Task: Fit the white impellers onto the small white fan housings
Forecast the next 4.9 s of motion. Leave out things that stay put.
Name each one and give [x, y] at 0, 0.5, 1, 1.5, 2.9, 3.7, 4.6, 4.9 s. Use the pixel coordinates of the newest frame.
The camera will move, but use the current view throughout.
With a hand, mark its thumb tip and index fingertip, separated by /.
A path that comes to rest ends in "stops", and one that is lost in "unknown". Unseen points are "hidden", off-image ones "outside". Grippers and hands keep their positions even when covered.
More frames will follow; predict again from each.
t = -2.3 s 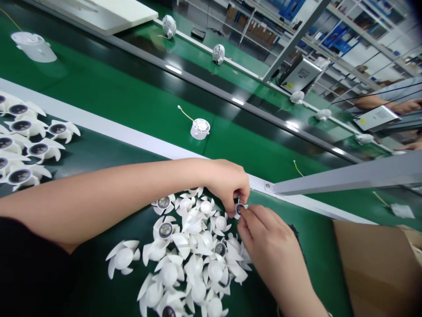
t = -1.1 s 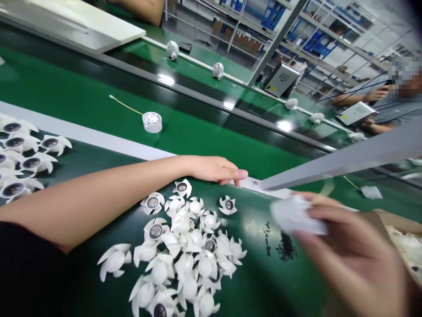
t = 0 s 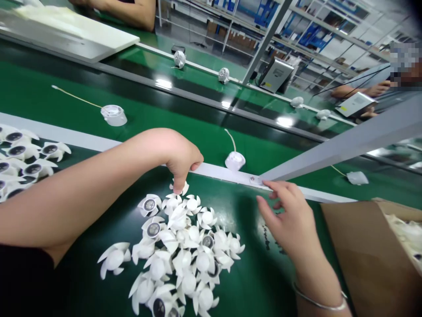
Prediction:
white impeller: [179, 187] [219, 188] [227, 196] [222, 195] [227, 193] hidden hidden hidden
white fan housing with wire: [357, 178] [357, 178] [357, 178] [357, 178] [329, 170] [223, 189] [242, 159] [242, 159]
left hand: [178, 192]/[191, 172] [224, 194]/[219, 189] [220, 207]/[233, 194] [218, 205]/[228, 195] [219, 203]/[233, 189] [229, 191]/[231, 184] [205, 226]/[220, 210] [208, 224]/[220, 220]
right hand: [263, 199]/[260, 188] [274, 216]/[271, 225] [253, 208]/[252, 213] [228, 197]/[227, 199] [315, 168]/[341, 156] [230, 202]/[225, 197] [269, 196]/[267, 183] [274, 201]/[269, 191]

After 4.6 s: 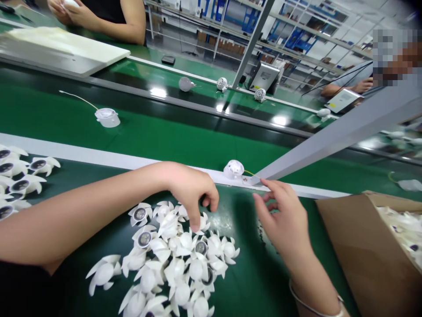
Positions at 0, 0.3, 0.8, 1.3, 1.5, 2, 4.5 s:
white impeller: [202, 223] [204, 215] [219, 194] [217, 203] [217, 203] [218, 204] [216, 201]
left hand: [195, 232]/[212, 214] [199, 230]/[211, 225] [217, 202]/[218, 201] [212, 218]/[222, 211] [211, 211]/[233, 201] [209, 216]/[235, 194] [210, 223]/[230, 196]
right hand: [260, 197]/[257, 184] [266, 201]/[261, 191] [270, 217]/[265, 223] [266, 220]/[265, 229] [265, 217]/[265, 225] [226, 206]/[224, 210] unknown

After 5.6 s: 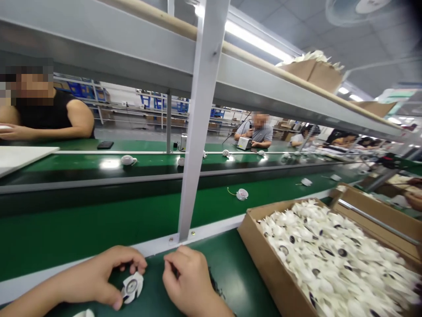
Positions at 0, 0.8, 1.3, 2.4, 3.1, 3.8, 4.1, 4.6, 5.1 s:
white impeller: outside outside outside outside outside outside [101, 311] [120, 300] [137, 290]
white fan housing with wire: [242, 194] [242, 194] [223, 200] [82, 302] [88, 305] outside stops
left hand: [118, 314]/[145, 269] [120, 312]/[145, 271] outside/[143, 276] [121, 289]/[145, 254] [128, 288]/[138, 273] outside/[89, 315] outside [135, 284]/[130, 285] [124, 310]/[145, 273]
right hand: [172, 266]/[163, 267] [195, 248]/[188, 237] [217, 199]/[239, 192] [127, 310]/[122, 301] [132, 304]/[128, 299] [176, 257]/[172, 238] [196, 272]/[197, 281] [192, 285]/[193, 299] [159, 285]/[158, 294]

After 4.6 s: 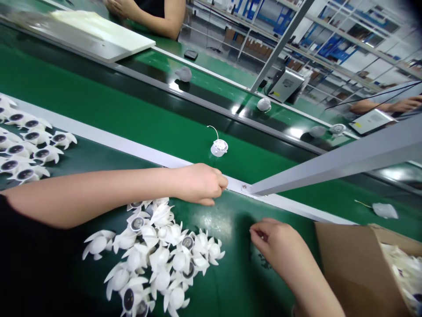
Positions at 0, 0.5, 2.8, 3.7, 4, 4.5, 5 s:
white impeller: [204, 202] [215, 204] [215, 201] [215, 201] [215, 198] stops
white fan housing with wire: [385, 210] [385, 210] [385, 210] [385, 210] [385, 210] [343, 208] [283, 204]
left hand: [217, 200]/[212, 198] [207, 211]/[225, 197] [210, 210]/[214, 202] [210, 209]/[214, 201] [210, 209]/[216, 201] [209, 210]/[217, 202] [217, 197]/[229, 181]
right hand: [255, 230]/[252, 239] [236, 215]/[233, 220] unknown

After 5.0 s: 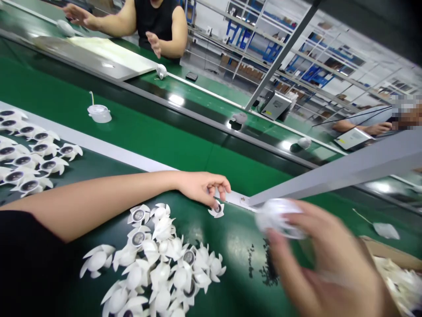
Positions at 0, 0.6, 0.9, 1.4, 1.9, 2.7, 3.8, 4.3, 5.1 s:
white impeller: [202, 256] [202, 256] [202, 256] [208, 257] [215, 226] stops
white fan housing with wire: [280, 218] [219, 207] [220, 216] [81, 108] stops
white fan housing with wire: [386, 231] [386, 231] [386, 231] [386, 231] [386, 231] [386, 231] hidden hidden [244, 214]
left hand: [218, 210]/[229, 194] [221, 209]/[224, 200] [220, 211]/[216, 198] [202, 259]/[218, 273] [217, 231]/[223, 220] [213, 229]/[217, 222] unknown
right hand: [272, 239]/[278, 220] [222, 215]/[219, 212] [223, 223]/[220, 219] [268, 242]/[265, 255] [263, 246]/[258, 252] [222, 222]/[219, 229] unknown

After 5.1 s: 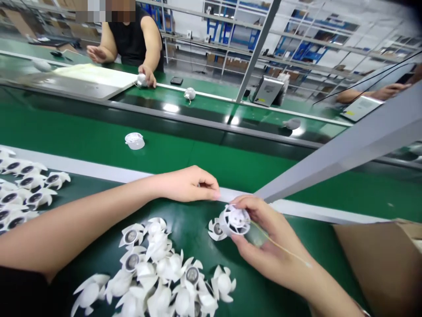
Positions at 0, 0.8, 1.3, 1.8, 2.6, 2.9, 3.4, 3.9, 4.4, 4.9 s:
white impeller: [192, 275] [193, 277] [211, 227] [214, 227] [215, 227] [215, 224] [214, 227] [208, 222] stops
white fan housing with wire: [235, 220] [220, 234] [166, 143] stops
left hand: [221, 200]/[215, 202] [199, 277]/[195, 240] [216, 232]/[213, 223] [205, 246]/[219, 223] [206, 247]/[214, 230] [205, 244]/[218, 229] [207, 248]/[220, 225] [207, 248]/[215, 223] [206, 247]/[216, 219] [204, 245]/[214, 220]
right hand: [242, 232]/[236, 215] [230, 239]/[221, 231] [281, 244]/[281, 258] [275, 244]/[274, 252] [222, 235]/[218, 240] [219, 243]/[213, 247] [328, 186]/[314, 185] [295, 178]/[286, 180] [285, 174]/[284, 179] [286, 174]/[285, 179]

